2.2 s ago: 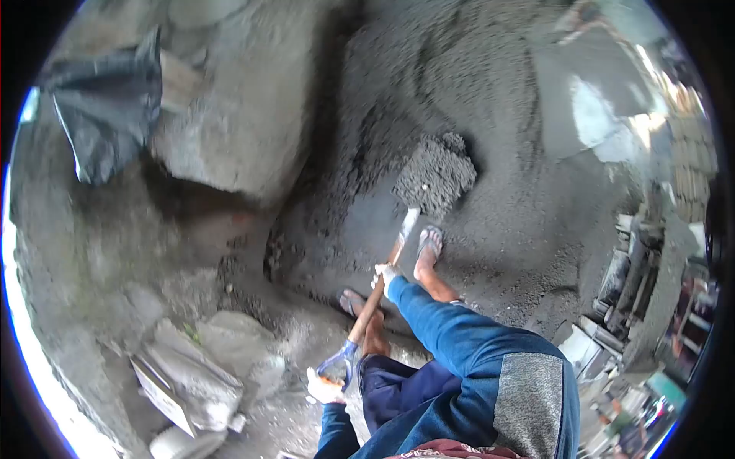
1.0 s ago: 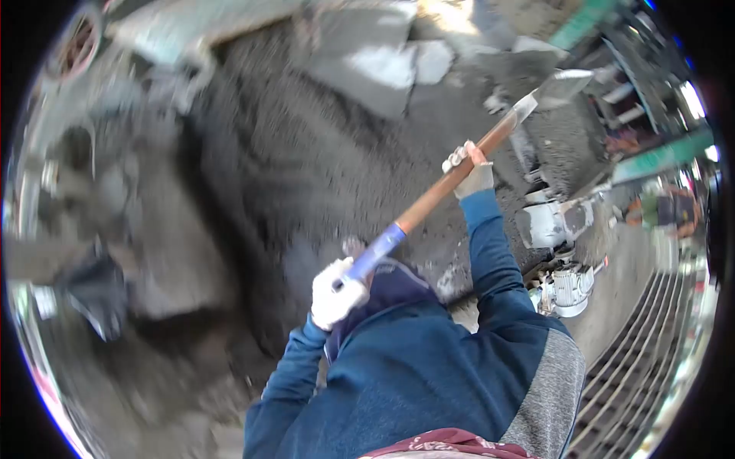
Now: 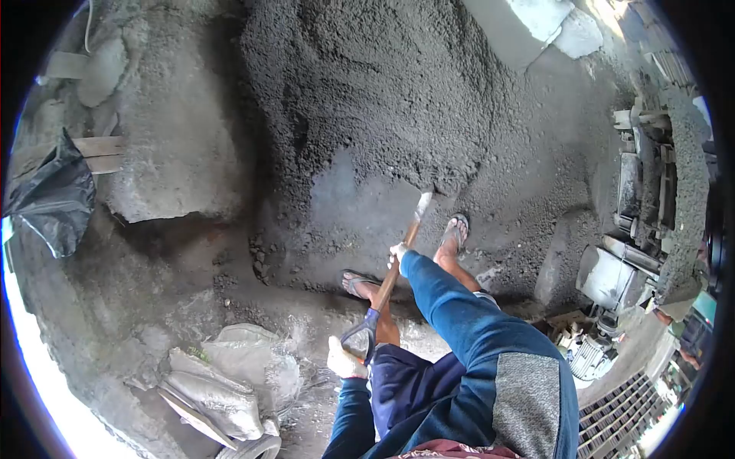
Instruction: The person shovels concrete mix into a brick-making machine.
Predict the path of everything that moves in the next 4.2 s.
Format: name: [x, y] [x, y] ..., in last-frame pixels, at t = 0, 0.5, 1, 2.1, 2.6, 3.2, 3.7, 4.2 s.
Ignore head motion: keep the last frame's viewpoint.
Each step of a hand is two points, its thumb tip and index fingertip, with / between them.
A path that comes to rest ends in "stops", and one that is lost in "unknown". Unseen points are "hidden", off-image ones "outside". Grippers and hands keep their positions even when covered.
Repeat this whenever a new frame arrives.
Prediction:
shovel with wooden shaft and blue D-handle: [397, 264] [590, 191] hidden [392, 296] [475, 230] hidden hidden [581, 386]
left hand: [330, 340]/[345, 350] [344, 346]/[361, 344] unknown
right hand: [389, 246]/[391, 247] [569, 193]/[568, 200] unknown

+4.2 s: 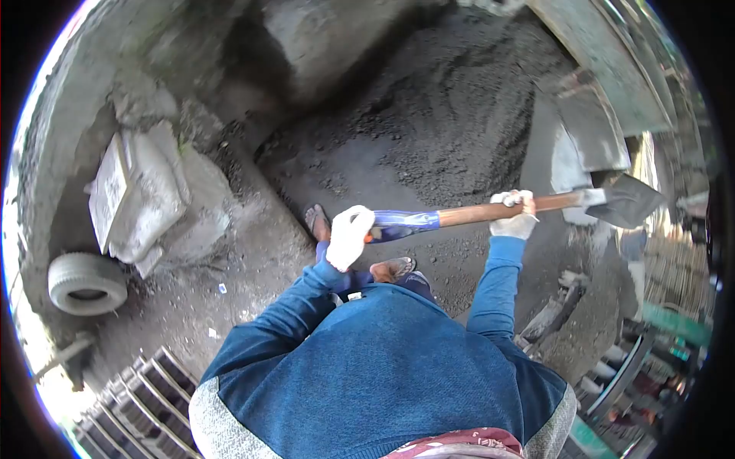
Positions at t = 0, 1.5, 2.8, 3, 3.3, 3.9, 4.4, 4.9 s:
shovel with wooden shaft and blue D-handle: [505, 210] [330, 155] [595, 194] [580, 167] [528, 114] [345, 167] [319, 184] [327, 191]
left hand: [369, 215]/[374, 221] [244, 207]/[253, 218] [507, 140]/[508, 133] [478, 136]/[471, 134] [493, 111]/[484, 103] [336, 150]/[338, 157] [328, 179]/[327, 183] [335, 183]/[334, 185]
right hand: [527, 192]/[522, 201] [318, 163]/[317, 167] [594, 189]/[595, 194] [569, 152]/[575, 156] [505, 130]/[513, 128] [459, 205]/[462, 210] [362, 229]/[367, 226] [378, 238]/[380, 235]

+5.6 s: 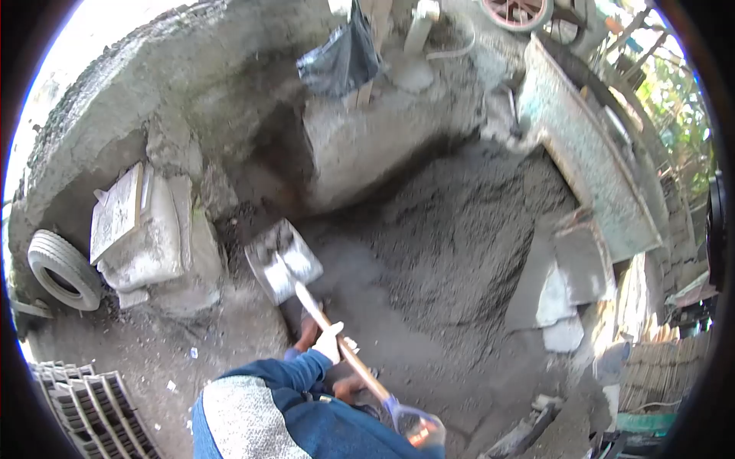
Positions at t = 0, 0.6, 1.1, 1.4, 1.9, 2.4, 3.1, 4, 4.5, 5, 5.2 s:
shovel with wooden shaft and blue D-handle: [339, 344] [225, 185] [310, 286] [344, 317] [427, 338] [471, 355] [507, 329] [475, 343] [511, 418] [542, 431] [552, 438]
left hand: [344, 326]/[347, 333] [226, 156]/[229, 168] [289, 244]/[292, 256] [326, 266]/[326, 280] [440, 283]/[433, 302] [497, 325]/[488, 336] [533, 312]/[524, 317] [507, 359]/[501, 354] [545, 432]/[542, 428] [560, 445]/[563, 441] [567, 449]/[567, 446]
right hand: [423, 418]/[424, 417] [374, 320]/[373, 328] [408, 350]/[421, 346] [418, 393]/[431, 391] [411, 426]/[418, 421] [407, 432]/[411, 434] [447, 401]/[442, 401] [356, 342]/[345, 341] [381, 371]/[384, 368] [452, 440]/[453, 429] [471, 436]/[472, 424]

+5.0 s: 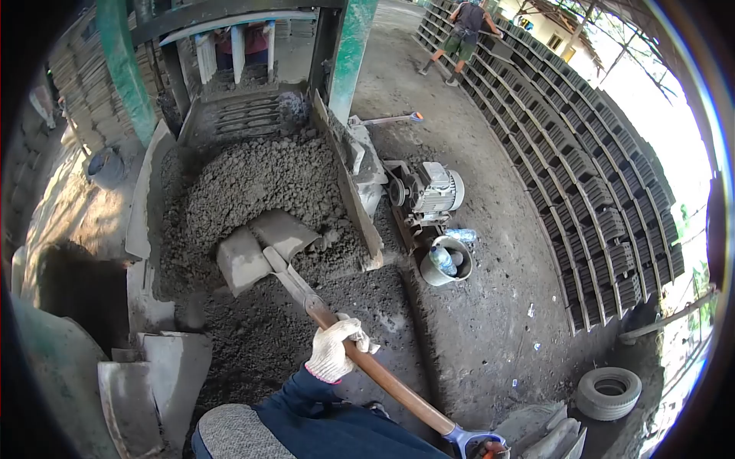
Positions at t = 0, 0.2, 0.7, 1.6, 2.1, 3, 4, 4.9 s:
shovel with wooden shaft and blue D-handle: [339, 333] [328, 307] [311, 303] [406, 411] [333, 289] [471, 376] [319, 336] [332, 410]
left hand: [354, 322]/[348, 329] [332, 284]/[330, 291] [303, 262]/[299, 273] [430, 408]/[427, 410] [326, 230]/[326, 235] [423, 397]/[483, 382] [330, 376]/[334, 375] outside
right hand: [489, 430]/[479, 434] [471, 426]/[460, 431] [443, 411]/[440, 412] outside [416, 416]/[411, 416] unknown

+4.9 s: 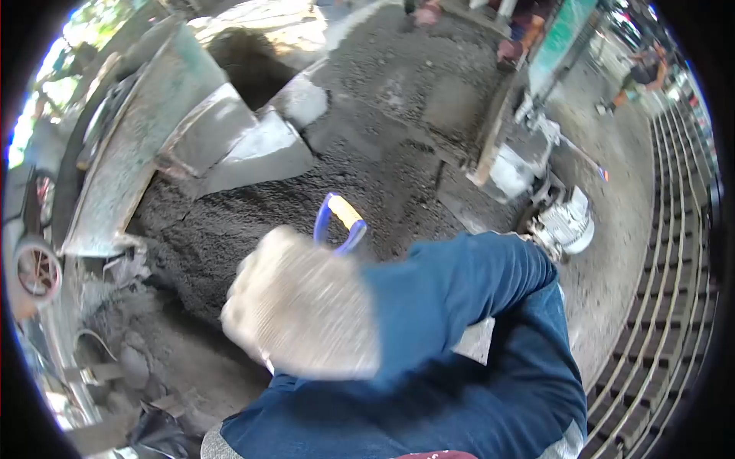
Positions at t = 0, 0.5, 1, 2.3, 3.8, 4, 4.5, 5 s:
shovel with wooden shaft and blue D-handle: [333, 243] [299, 380] [287, 385] [227, 341] [221, 268] [261, 347] [245, 326] [261, 309]
left hand: [273, 314]/[277, 314] [284, 388]/[285, 389] [270, 371]/[280, 371] [247, 416]/[255, 410] [210, 368]/[222, 366] [283, 432]/[292, 434] [243, 403]/[254, 401] [255, 409]/[265, 410]
right hand: [281, 326]/[265, 303] outside [273, 349]/[278, 365] [227, 336]/[229, 336] [218, 241]/[222, 243] [255, 353]/[257, 352] [246, 317]/[249, 318] [260, 304]/[262, 302]

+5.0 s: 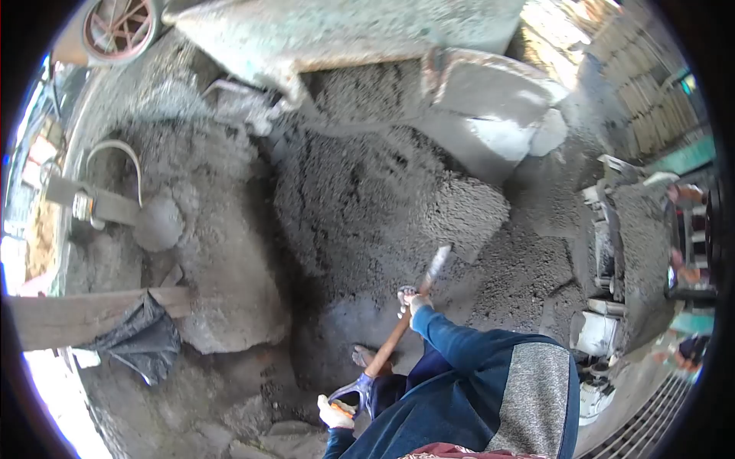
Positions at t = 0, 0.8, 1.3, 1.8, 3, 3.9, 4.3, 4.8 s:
shovel with wooden shaft and blue D-handle: [412, 310] [638, 302] [465, 333] [405, 331] [673, 271] [607, 318] [581, 242] [455, 363]
left hand: [318, 397]/[335, 408] [558, 381]/[555, 381] [366, 411]/[381, 423] [375, 394]/[385, 395] [635, 327]/[630, 311] [312, 353]/[320, 354] [316, 344]/[323, 343] [442, 368]/[451, 361]
right hand: [405, 296]/[408, 295] [647, 265]/[642, 265] [457, 310]/[459, 312] [395, 325]/[395, 331] [674, 229]/[672, 236] [585, 325]/[592, 323] [573, 237]/[572, 242] [455, 396]/[461, 380]

